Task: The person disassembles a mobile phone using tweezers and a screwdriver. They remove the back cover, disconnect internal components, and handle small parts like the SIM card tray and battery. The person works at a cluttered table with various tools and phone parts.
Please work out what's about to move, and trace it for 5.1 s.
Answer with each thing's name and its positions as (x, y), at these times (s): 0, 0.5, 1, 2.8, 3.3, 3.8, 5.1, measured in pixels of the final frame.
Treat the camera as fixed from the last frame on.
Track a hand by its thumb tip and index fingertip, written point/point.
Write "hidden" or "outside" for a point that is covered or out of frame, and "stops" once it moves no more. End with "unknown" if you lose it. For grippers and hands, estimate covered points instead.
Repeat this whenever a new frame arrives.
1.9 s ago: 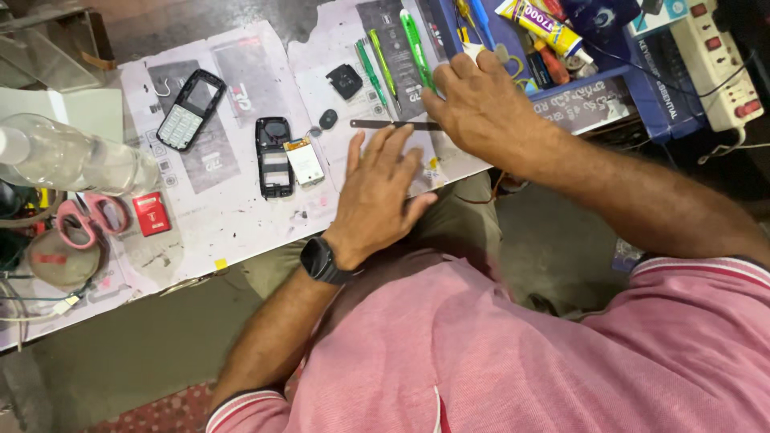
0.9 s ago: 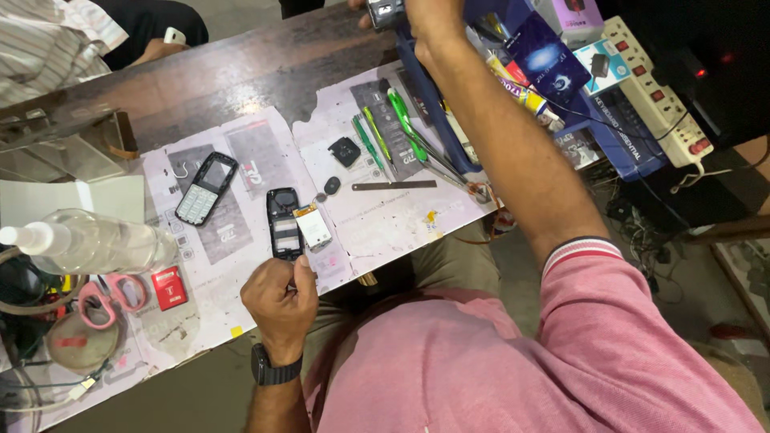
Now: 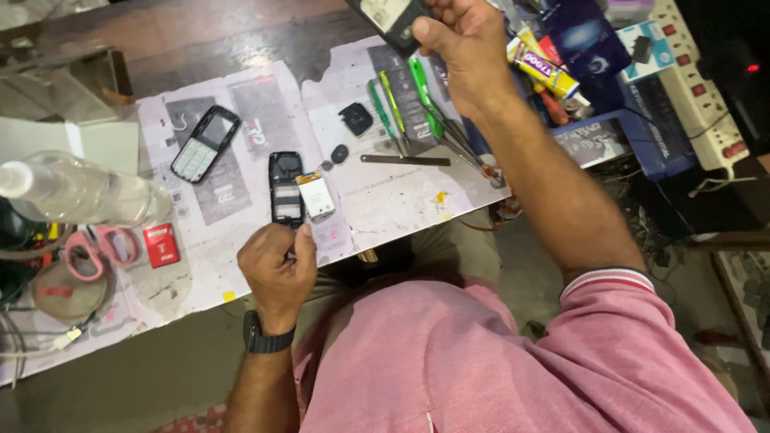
black phone without back cover: (391, 17) (345, 99) (318, 75) hidden hidden hidden (311, 78)
left hand: (304, 225)/(293, 250) (279, 195)/(270, 190) (284, 49)/(312, 64) (282, 105)/(281, 122) unknown
right hand: (418, 27)/(422, 12) (384, 64)/(388, 55) (340, 53)/(353, 41) unknown

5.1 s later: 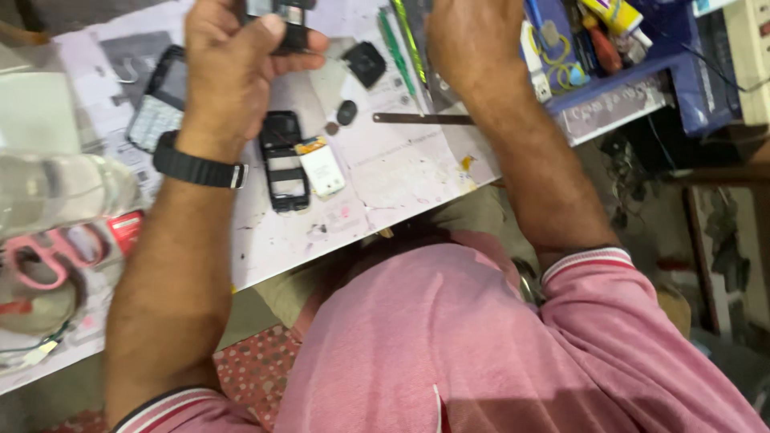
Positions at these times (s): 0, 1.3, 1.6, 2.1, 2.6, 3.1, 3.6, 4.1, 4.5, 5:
black phone without back cover: (282, 18) (288, 15) outside outside (281, 17) (284, 22) (281, 23) (285, 27) (287, 33) (290, 36)
green utility knife: hidden outside (368, 2) outside outside (399, 3) outside (395, 2) (371, 7) (357, 16)
small black memory card: hidden hidden hidden hidden (290, 43) (292, 43) (292, 41) (293, 45) (299, 51) (303, 56)
left hand: (274, 15)/outside (270, 15)/outside (286, 22)/outside (262, 26)/outside (266, 40)/(286, 1) (266, 40)/(286, 4) (266, 36)/(286, 9) (270, 40)/(288, 14) (276, 45)/(298, 28) (290, 50)/(308, 38)

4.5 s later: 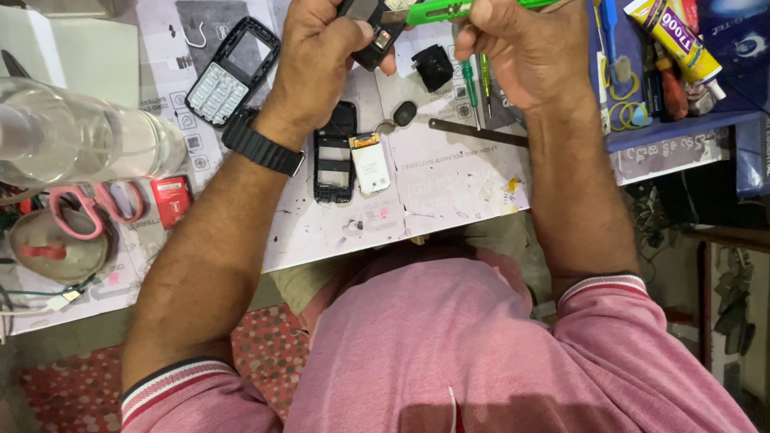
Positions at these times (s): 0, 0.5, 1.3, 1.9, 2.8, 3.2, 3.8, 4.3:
black phone without back cover: (375, 19) (375, 22) (373, 29) (374, 32) (361, 41) (356, 41) (349, 41) hidden
green utility knife: (463, 8) (445, 14) (439, 21) hidden hidden hidden hidden hidden
small black memory card: (383, 40) (384, 45) hidden hidden hidden hidden (427, 67) (405, 62)
left hand: (361, 29)/(389, 15) (373, 36)/(393, 27) (378, 33)/(397, 21) (367, 15)/(386, 16) (346, 4)/(366, 25) unknown

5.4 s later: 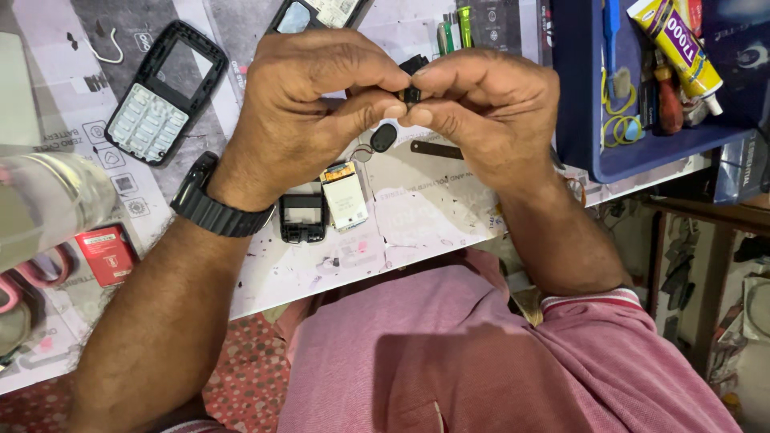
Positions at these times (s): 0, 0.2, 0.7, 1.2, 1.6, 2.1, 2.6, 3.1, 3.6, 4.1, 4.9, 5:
black phone without back cover: (322, 11) (322, 11) (322, 11) (322, 11) (322, 11) (322, 11) (322, 11) (339, 1) (366, 33) (390, 50) stops
small black memory card: (410, 95) (410, 94) (410, 98) (408, 98) (407, 100) (405, 97) (493, 30) (472, 38) (467, 41) (453, 53) (432, 70) (434, 70)
left hand: (407, 101)/(403, 80) (406, 102)/(400, 84) (407, 108)/(400, 89) (407, 106)/(400, 90) (406, 107)/(402, 86) (398, 99)/(397, 92) (359, 64)/(332, 4) (330, 53)/outside (340, 46)/outside (390, 104)/(398, 93) (354, 51)/(362, 41) (330, 24)/outside
right hand: (420, 107)/(425, 85) (419, 107)/(423, 85) (421, 110)/(424, 85) (422, 109)/(422, 86) (420, 108)/(421, 88) (420, 106)/(420, 93) (497, 42)/(504, 28) (484, 41)/(492, 17) (481, 39)/(487, 19) (452, 57)/(446, 57) stops

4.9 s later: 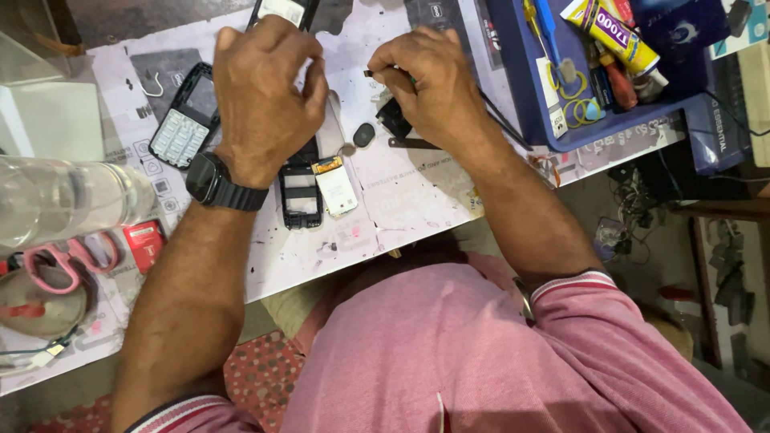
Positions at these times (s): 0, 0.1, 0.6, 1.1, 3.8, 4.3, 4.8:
small black memory card: (369, 73) (371, 72) (373, 57) (367, 61) (368, 81) stops
left hand: (307, 65)/(308, 55) (285, 47)/(268, 22) (174, 8)/outside outside (258, 30)/outside unknown
right hand: (383, 69)/(377, 67) (384, 67)/(378, 64) (386, 50)/(385, 40) (381, 58)/(381, 46) unknown

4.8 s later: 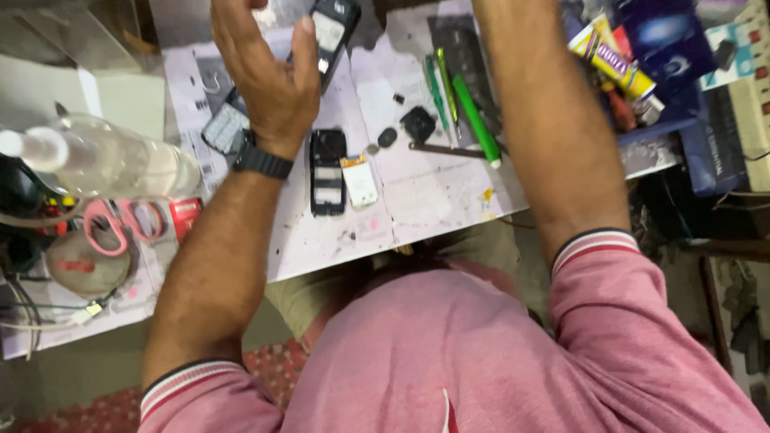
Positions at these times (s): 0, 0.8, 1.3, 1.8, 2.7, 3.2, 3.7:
left hand: (301, 20)/outside (328, 42)/(324, 34) (349, 47)/(348, 27) (345, 51)/(344, 33) (343, 44)/(350, 46) (328, 37)/(348, 47) (333, 39)/(338, 54)

